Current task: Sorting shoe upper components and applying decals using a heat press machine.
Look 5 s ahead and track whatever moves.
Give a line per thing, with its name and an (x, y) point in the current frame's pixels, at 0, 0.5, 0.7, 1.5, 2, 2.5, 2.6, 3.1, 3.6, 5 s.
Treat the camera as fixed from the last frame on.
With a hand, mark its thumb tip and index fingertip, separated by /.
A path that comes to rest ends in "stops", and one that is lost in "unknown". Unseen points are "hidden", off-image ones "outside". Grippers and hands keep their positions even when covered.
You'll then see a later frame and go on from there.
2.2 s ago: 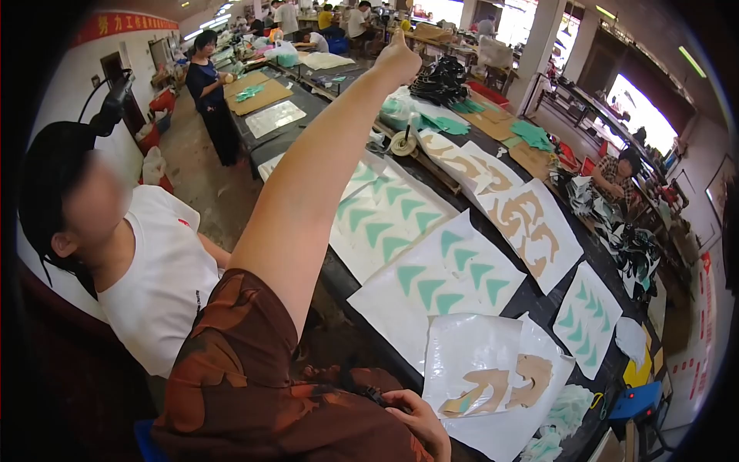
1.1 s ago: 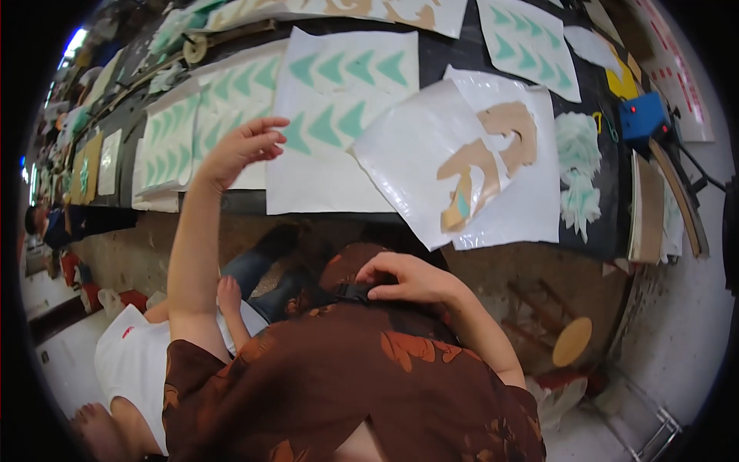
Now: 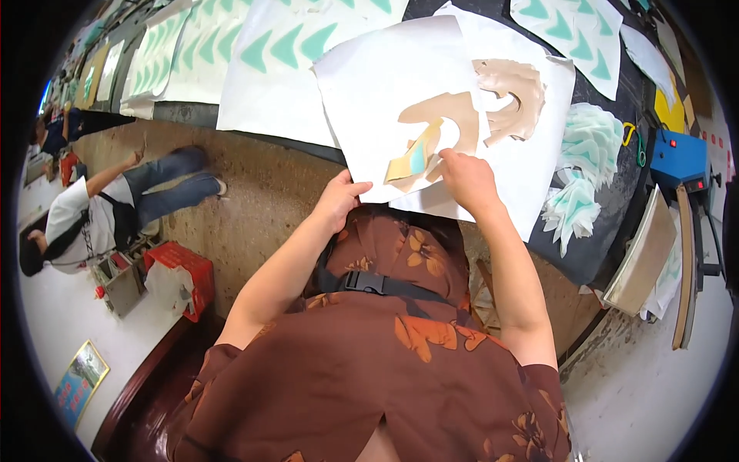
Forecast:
glossy white release sheet: (393, 104) (395, 81) (388, 73) (369, 85) stops
tan shoe upper piece: (453, 115) (447, 119) (445, 114) (457, 139) (441, 144) (447, 124) (447, 121) (472, 117) (446, 141) (466, 138)
left hand: (371, 181)/(371, 176) (339, 161)/(337, 135) (321, 148)/(319, 123) (278, 112)/(277, 99) (399, 144)/(407, 99) (398, 133)/(407, 110) (399, 137)/(409, 115) (408, 148)/(416, 141) (421, 149)/(425, 145) (434, 116)/(447, 124)
right hand: (446, 170)/(442, 158) (366, 161)/(366, 153) (372, 150)/(372, 142) (481, 129)/(470, 118) (451, 119)/(440, 113) (469, 131)/(459, 128) (471, 130)/(461, 128) (502, 136)/(496, 133) (467, 148)/(475, 120) (508, 143)/(481, 139)

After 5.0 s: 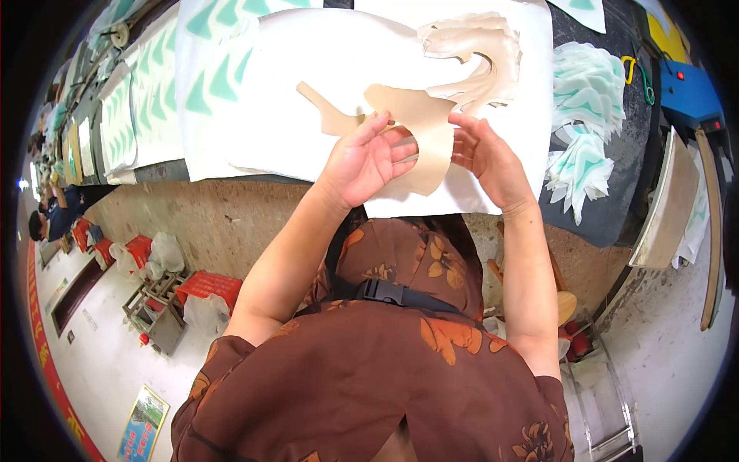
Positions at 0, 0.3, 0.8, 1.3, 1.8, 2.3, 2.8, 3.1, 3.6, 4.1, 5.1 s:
glossy white release sheet: (329, 90) (329, 90) (329, 90) (329, 90) (329, 90) (329, 90) (329, 90) (329, 90) (329, 90) (329, 90) (315, 134)
tan shoe upper piece: (427, 127) (434, 120) (469, 75) (490, 51) (487, 39) (487, 39) (487, 39) (487, 39) (487, 39) hidden hidden
tan shoe upper piece: (339, 121) (339, 121) (339, 121) (339, 121) (347, 128) (417, 118) (436, 129) (445, 119) (463, 84) (482, 42) (499, 45)
left hand: (382, 112)/(401, 116) (393, 118)/(412, 121) (421, 111)/(412, 92) (314, 154)/(299, 140) (329, 147)/(325, 128) (337, 143)/(330, 124) (432, 134)/(434, 117) (434, 123)/(425, 110) (414, 132)/(377, 84) (355, 159)/(337, 129) (287, 190)/(295, 169)
right hand: (480, 118)/(449, 119) (463, 124)/(453, 120) (482, 72)/(480, 73) (510, 46)/(519, 39) (385, 135)/(357, 121) (429, 100)/(418, 98) (478, 70)/(438, 88) (470, 107)/(454, 101) (470, 85)/(461, 71) (505, 50)/(511, 32) (396, 112)/(395, 104)

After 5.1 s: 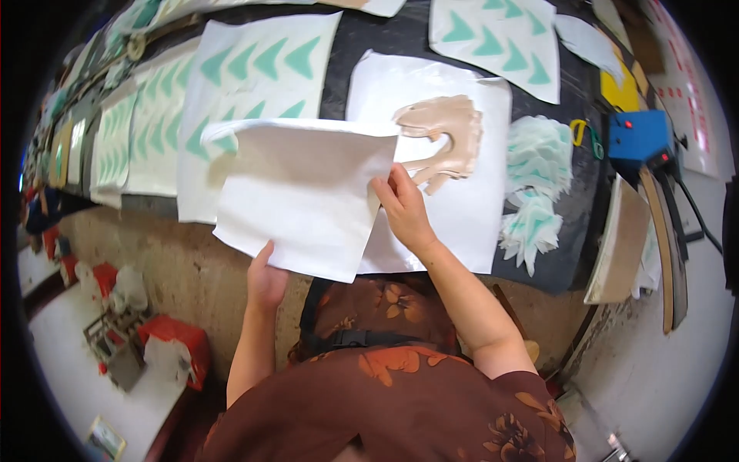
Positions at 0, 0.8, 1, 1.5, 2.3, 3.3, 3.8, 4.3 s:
glossy white release sheet: (303, 196) (564, 322) (582, 359) (632, 337) hidden hidden hidden hidden
large white release sheet: (430, 164) (430, 164) (430, 164) (430, 164) (430, 164) (412, 165) (366, 154) (389, 158)
tan shoe upper piece: (457, 122) (457, 122) (457, 122) (457, 122) (457, 122) (453, 115) (406, 108) (440, 123)
stack of tan shoe upper pieces: (461, 129) (461, 129) (461, 129) (461, 129) (461, 129) (454, 121) (401, 116) (422, 123)
small stack of white-green chevron pieces: (531, 226) (531, 226) (531, 226) (531, 226) (531, 226) (531, 226) (531, 226) (513, 224)
left hand: (272, 244)/(279, 226) (414, 288)/(425, 279) (447, 272)/(452, 263) (473, 271)/(472, 261) (452, 307)/(443, 294) (330, 212)/(330, 200) (265, 218)/(262, 208) (451, 224)/(450, 211)
right hand: (375, 183)/(374, 176) (527, 358)/(527, 351) (546, 385)/(550, 380) (606, 349)/(608, 348) (603, 295)/(599, 296) (479, 212)/(483, 199) (464, 197)/(463, 188) (539, 224)/(545, 203)

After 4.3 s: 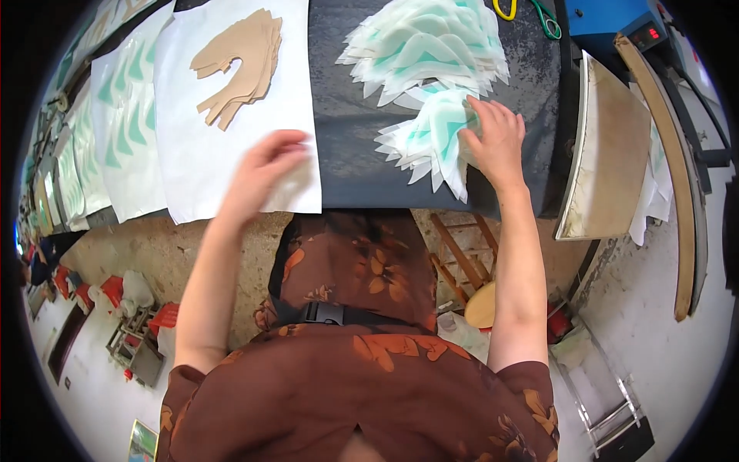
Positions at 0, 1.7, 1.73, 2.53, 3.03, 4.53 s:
small stack of white-green chevron pieces: (433, 136) (463, 135) (464, 135) (450, 129) stops
white piece with green chevron: hidden (475, 122) (476, 121) (504, 130) (596, 124) (611, 96)
left hand: (302, 155)/(308, 138) (460, 142)/(455, 112) (462, 141)/(457, 111) (498, 154)/(488, 117) (530, 178)/(531, 153) (414, 165)/(414, 152)
right hand: (471, 131)/(472, 101) (519, 132)/(502, 134) (525, 130)/(504, 133) (535, 140)/(528, 140) (622, 137)/(617, 138) (611, 111)/(612, 103)

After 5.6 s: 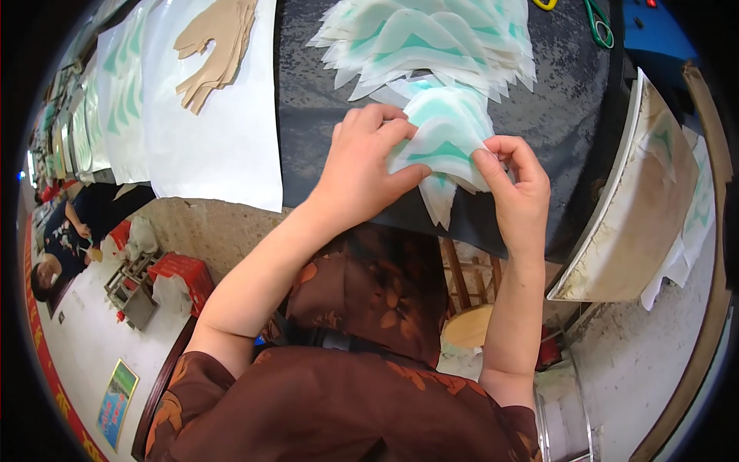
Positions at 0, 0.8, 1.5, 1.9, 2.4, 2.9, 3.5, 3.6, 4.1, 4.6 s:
white piece with green chevron: (443, 148) (643, 202) (641, 184) (649, 189) stops
white piece with green chevron: hidden hidden hidden (455, 129) (437, 126) (438, 130) (498, 192) (555, 229) (623, 231) (620, 226)
left hand: (410, 162)/(414, 127) (450, 250)/(452, 241) (432, 236)/(434, 230) (421, 172)/(418, 150) (411, 152)/(408, 124) (411, 152)/(410, 119) (454, 225)/(446, 215) (467, 257)/(463, 249) (440, 241)/(436, 234) (427, 216)/(424, 207)
right hand: (480, 155)/(486, 147) (663, 218)/(659, 212) (656, 193)/(657, 190) (673, 206)/(685, 201) (469, 146)/(476, 127) (480, 146)/(486, 142) (537, 202)/(540, 196) (593, 239)/(594, 232) (644, 238)/(642, 235) (638, 231)/(638, 229)

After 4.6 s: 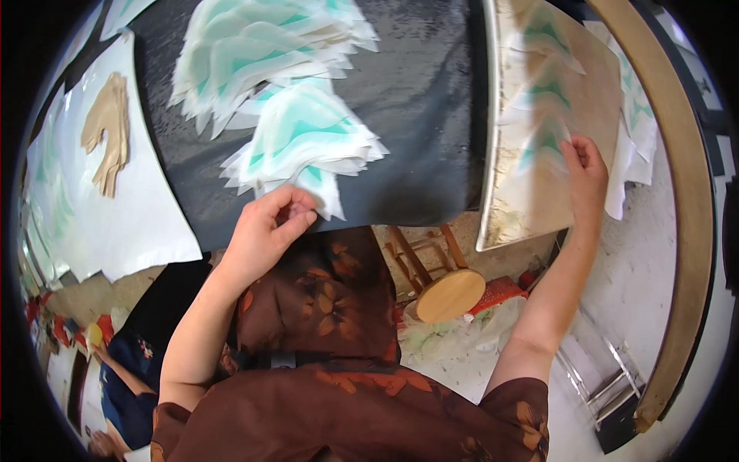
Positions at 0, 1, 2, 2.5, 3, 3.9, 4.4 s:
white piece with green chevron: (303, 127) (306, 124) (305, 129) (333, 185) (539, 207) (527, 207) (527, 207)
left hand: (312, 215)/(309, 208) (297, 163)/(277, 131) (296, 163)/(275, 121) (313, 197)/(308, 190) (373, 273)/(372, 265) (293, 187)/(280, 169) (290, 166)/(265, 137)
right hand: (565, 143)/(565, 142) (337, 114)/(342, 99) (330, 118)/(341, 111) (366, 167)/(368, 166) (565, 188)/(562, 186) (563, 186)/(578, 176) (331, 134)/(333, 115)

